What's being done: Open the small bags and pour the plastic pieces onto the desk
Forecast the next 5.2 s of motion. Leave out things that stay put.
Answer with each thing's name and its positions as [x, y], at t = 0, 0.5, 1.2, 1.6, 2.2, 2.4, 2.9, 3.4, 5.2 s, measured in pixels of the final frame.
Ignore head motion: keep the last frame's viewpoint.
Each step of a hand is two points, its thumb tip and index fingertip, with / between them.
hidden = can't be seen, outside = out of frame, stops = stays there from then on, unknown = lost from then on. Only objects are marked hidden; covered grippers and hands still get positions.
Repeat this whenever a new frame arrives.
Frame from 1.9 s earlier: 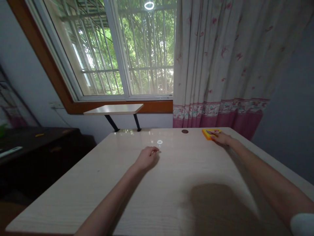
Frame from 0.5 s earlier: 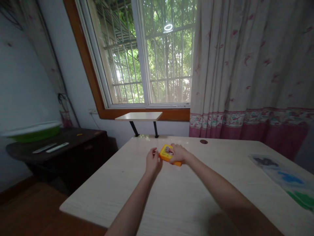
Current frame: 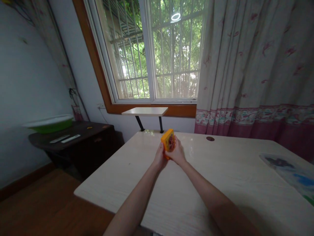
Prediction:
yellow plastic box with picture lid: [168, 142] [167, 142] [168, 141] [175, 141] [180, 142] [180, 142] [179, 142] [165, 136] hidden
left hand: [162, 143]/[170, 139] [160, 142]/[166, 138] [168, 148]/[163, 139] [166, 152]/[165, 142] [164, 155]/[169, 145] [164, 155]/[169, 145] [163, 154]/[168, 144] [161, 145]/[158, 140] unknown
right hand: [166, 151]/[175, 136] [172, 154]/[176, 136] [178, 150]/[176, 136] [188, 145]/[186, 141] [192, 146]/[191, 142] [192, 146]/[191, 143] [191, 146]/[189, 142] [182, 145]/[180, 139] unknown

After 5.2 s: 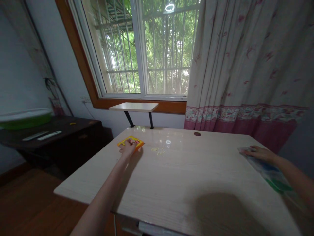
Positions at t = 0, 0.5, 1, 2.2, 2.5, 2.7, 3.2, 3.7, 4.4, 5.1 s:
clear plastic case for brown pieces: hidden [244, 150] hidden [159, 144] stops

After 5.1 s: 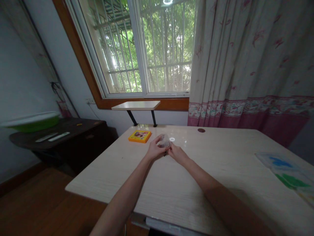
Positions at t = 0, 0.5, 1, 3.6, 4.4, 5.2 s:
clear plastic case for brown pieces: [164, 141] [166, 140] [167, 140] [137, 143] stops
clear plastic case for blue pieces: [277, 162] [277, 162] [277, 162] [235, 142] [163, 139] [168, 144]
left hand: [168, 148]/[165, 136] [165, 147]/[161, 135] [161, 145]/[162, 139] [147, 142]/[147, 139] [166, 146]/[161, 133] [172, 152]/[169, 137]
right hand: [169, 150]/[167, 143] [174, 146]/[171, 140] [177, 144]/[174, 140] [226, 144]/[223, 136] [171, 141]/[170, 135] [171, 154]/[168, 141]

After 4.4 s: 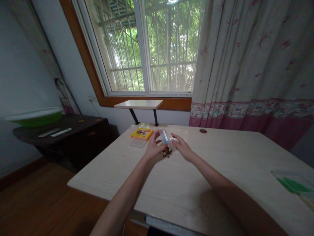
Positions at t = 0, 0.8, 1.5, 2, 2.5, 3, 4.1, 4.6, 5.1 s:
clear plastic case for blue pieces: [165, 138] [170, 143] [169, 145] [170, 141] [168, 139] [164, 132] [132, 151] stops
clear plastic case for green pieces: [291, 183] [291, 183] [291, 183] [291, 183] [291, 183] [291, 183] hidden [287, 178] [266, 168]
left hand: [168, 145]/[163, 132] [173, 152]/[170, 136] [172, 152]/[171, 138] [164, 148]/[164, 134] [160, 143]/[160, 138] [162, 140]/[159, 133] [128, 150]/[122, 152] [135, 152]/[128, 147] [138, 147]/[132, 142]
right hand: [172, 141]/[171, 134] [172, 153]/[169, 141] [172, 154]/[169, 147] [178, 148]/[175, 140] [178, 149]/[174, 139] [168, 147]/[168, 136] unknown

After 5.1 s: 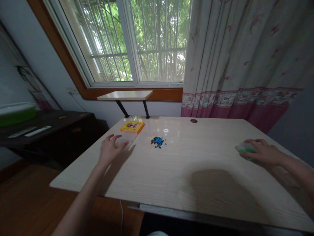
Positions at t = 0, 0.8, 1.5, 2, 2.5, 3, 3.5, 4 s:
clear plastic case for green pieces: [247, 150] [160, 135] [163, 135] [160, 136] [161, 135] [160, 135] [161, 132] [159, 133]
right hand: [236, 149]/[237, 141] [160, 147]/[164, 125] [163, 144]/[167, 128] [164, 144]/[162, 131] [163, 144]/[162, 131] [165, 143]/[162, 131] [171, 138]/[167, 130] [172, 137]/[168, 130]

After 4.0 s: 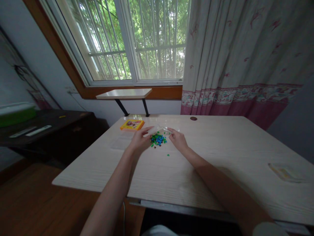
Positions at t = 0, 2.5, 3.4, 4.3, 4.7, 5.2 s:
clear plastic case for green pieces: [158, 130] [111, 156] stops
clear plastic case for yellow pieces: [287, 173] [253, 159] [178, 128] [164, 134] [160, 131] [161, 133]
left hand: [153, 135]/[155, 128] [119, 157]/[113, 149] [176, 144]/[177, 138] [164, 140]/[165, 128] [163, 134]/[161, 127] [163, 138]/[163, 127]
right hand: [172, 135]/[167, 128] [251, 159]/[248, 152] [177, 132]/[177, 123] [165, 134]/[166, 127] [164, 139]/[162, 133] [165, 140]/[161, 134]

